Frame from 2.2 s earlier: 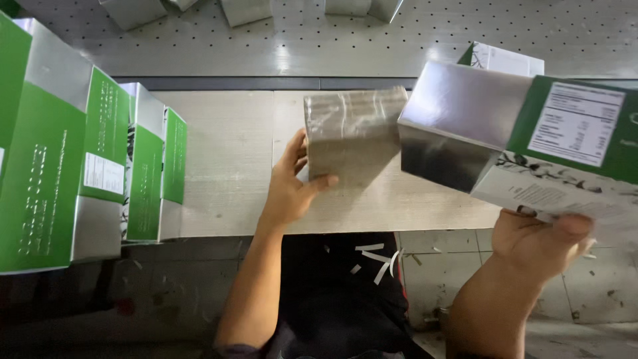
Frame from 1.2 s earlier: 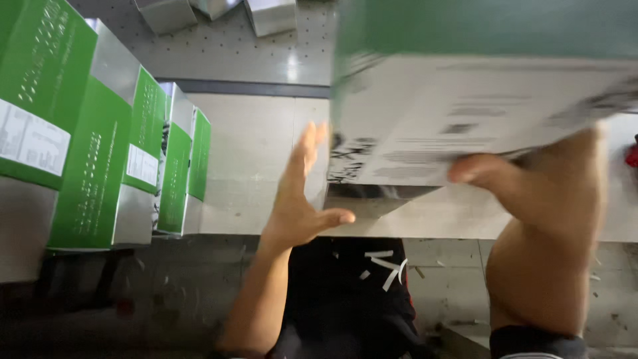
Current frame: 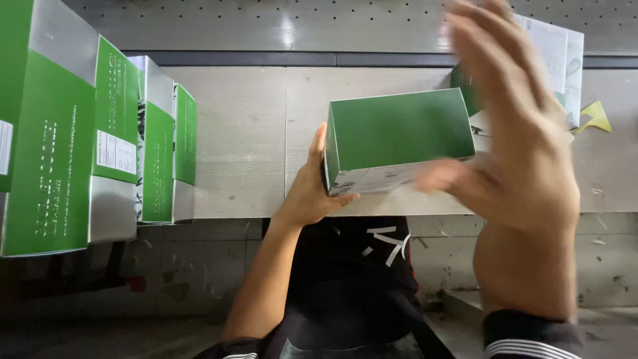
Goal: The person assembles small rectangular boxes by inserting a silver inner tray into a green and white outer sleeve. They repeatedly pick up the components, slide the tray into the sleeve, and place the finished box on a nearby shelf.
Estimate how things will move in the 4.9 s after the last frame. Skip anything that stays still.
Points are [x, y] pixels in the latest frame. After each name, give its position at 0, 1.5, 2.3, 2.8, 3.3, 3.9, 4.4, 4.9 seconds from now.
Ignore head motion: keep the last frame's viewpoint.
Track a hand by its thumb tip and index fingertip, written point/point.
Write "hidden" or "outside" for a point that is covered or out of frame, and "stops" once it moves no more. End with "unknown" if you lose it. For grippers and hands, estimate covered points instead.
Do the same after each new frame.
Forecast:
green and white box with silver tray fitted: [397, 140] [344, 149] [330, 133] [367, 146] [373, 142] [377, 143] [376, 138] [352, 144]
left hand: [359, 200]/[322, 130] [356, 197]/[343, 149] [347, 198]/[344, 192] [351, 202]/[337, 153] [340, 213]/[321, 147] [349, 209]/[332, 156] [345, 203]/[338, 151] [328, 198]/[333, 163]
right hand: [429, 194]/[456, 34] [295, 157]/[307, 60] [294, 152]/[313, 69] [418, 164]/[448, 85] [360, 212]/[404, 166] [352, 201]/[402, 163] [383, 196]/[397, 160] [384, 205]/[375, 159]

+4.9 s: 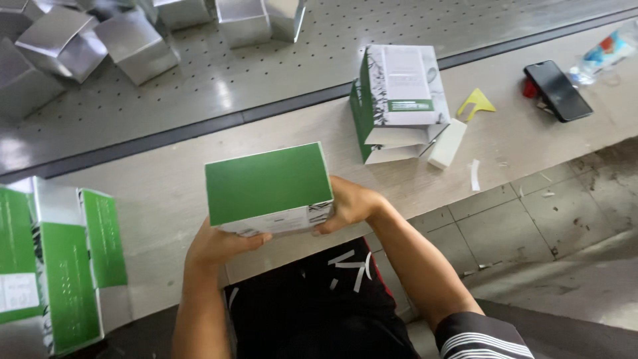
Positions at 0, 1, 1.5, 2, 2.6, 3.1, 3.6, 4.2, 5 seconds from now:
green and white box with silver tray fitted: [269, 191] [199, 152] outside [99, 215] [170, 227] [305, 163] outside hidden hidden
stack of green and silver boxes: [55, 269] [55, 269] [55, 269] [55, 269] [55, 269] [55, 269] [55, 269] [55, 269] outside
left hand: [265, 248]/[261, 213] [205, 220]/[203, 214] [77, 266]/[101, 229] [92, 277]/[134, 215] [115, 309]/[116, 241] outside outside unknown
right hand: [315, 239]/[293, 199] [327, 238]/[318, 151] [310, 338]/[248, 265] [259, 320]/[231, 247] [177, 292]/[107, 304] [373, 282]/[364, 282] [365, 308]/[379, 240] [329, 308]/[322, 265] [338, 298]/[332, 277]

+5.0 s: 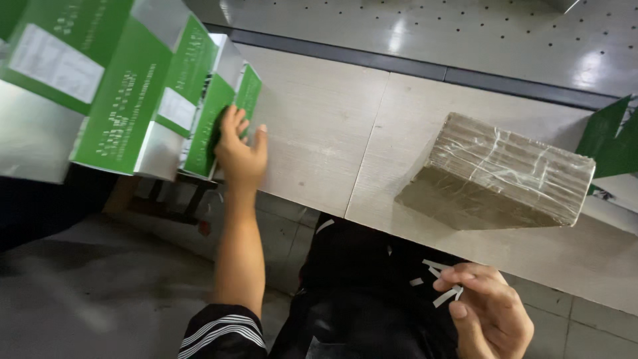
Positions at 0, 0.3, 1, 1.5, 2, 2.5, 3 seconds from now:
tape-wrapped brown cardboard block: [503, 177] [503, 177] [503, 177] [481, 160] [510, 110] stops
green and white cookie box sleeve: [623, 150] [623, 150] [623, 150] outside [513, 248] [456, 204] [457, 209]
stack of green and silver boxes: [155, 105] [122, 95] [180, 103] stops
left hand: [263, 134]/[233, 112] [221, 126]/[208, 115] [289, 158]/[276, 128] [423, 207]/[419, 162] [422, 190]/[411, 133] [419, 230]/[427, 175] [395, 195]/[413, 145]
right hand: [457, 309]/[463, 286] [452, 310]/[457, 287] [589, 280]/[601, 276] outside [632, 281]/[614, 234] [472, 278]/[527, 195] [462, 242]/[497, 201]

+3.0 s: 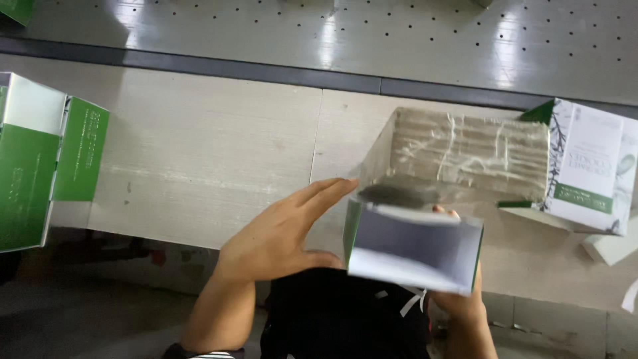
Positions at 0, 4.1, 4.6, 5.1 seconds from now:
green and white cookie box sleeve: [414, 244] hidden hidden [365, 246]
silver inner tray: hidden outside outside [332, 53]
left hand: [348, 267]/[360, 195] outside outside outside

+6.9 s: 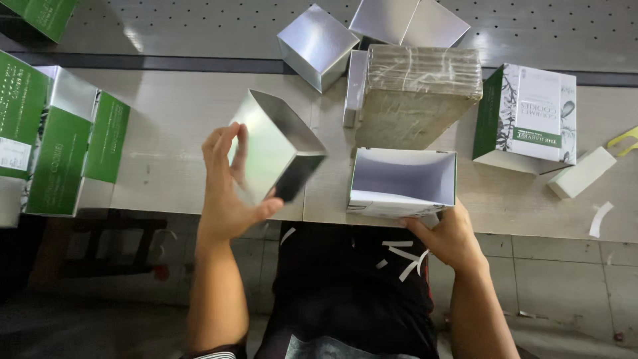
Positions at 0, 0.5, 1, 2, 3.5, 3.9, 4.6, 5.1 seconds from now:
green and white cookie box sleeve: [403, 182] [436, 197] [436, 197] [436, 197] [364, 207] [412, 191] [415, 177] [419, 170]
silver inner tray: [277, 148] [330, 250] [343, 226] [485, 142] [452, 222] [451, 236] [438, 214] [435, 202]
left hand: [278, 213]/[244, 140] [256, 243]/[342, 181] [233, 223]/[312, 229] [385, 281]/[349, 89] [392, 237]/[362, 221] [393, 226]/[366, 228] [385, 206]/[365, 208] [403, 231]/[365, 201]
right hand: [404, 231]/[427, 197] [417, 292]/[453, 245] [385, 272]/[432, 242] [550, 238]/[497, 167] [478, 212]/[473, 177] [456, 213]/[459, 199] [443, 238]/[453, 186] [437, 261]/[444, 178]

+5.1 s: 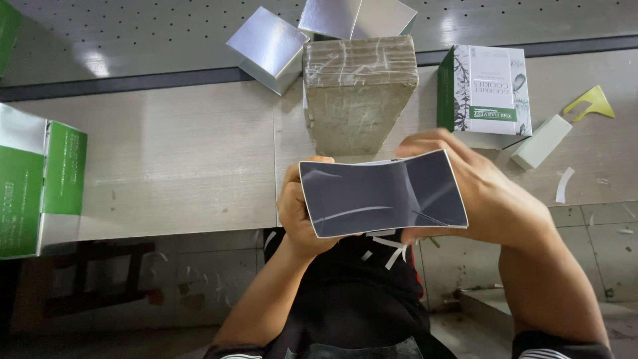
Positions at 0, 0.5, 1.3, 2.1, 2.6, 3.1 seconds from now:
tape-wrapped brown cardboard block: [359, 88] [359, 88] [359, 88] [343, 149] [343, 196] hidden
green and white cookie box sleeve: [374, 163] [382, 211] [486, 205] [584, 71] [437, 35] [377, 143]
silver inner tray: [382, 194] [389, 170] [415, 161] [433, 98] [357, 172] hidden
left hand: [364, 225]/[324, 201] [362, 221]/[306, 161] [408, 242]/[411, 187] [343, 180]/[312, 120] [332, 197]/[265, 86] [341, 206]/[305, 137]
right hand: [404, 250]/[400, 167] [398, 231]/[400, 164] [449, 235]/[425, 190] [613, 146]/outside [427, 143]/[457, 77] [380, 193]/[392, 153]

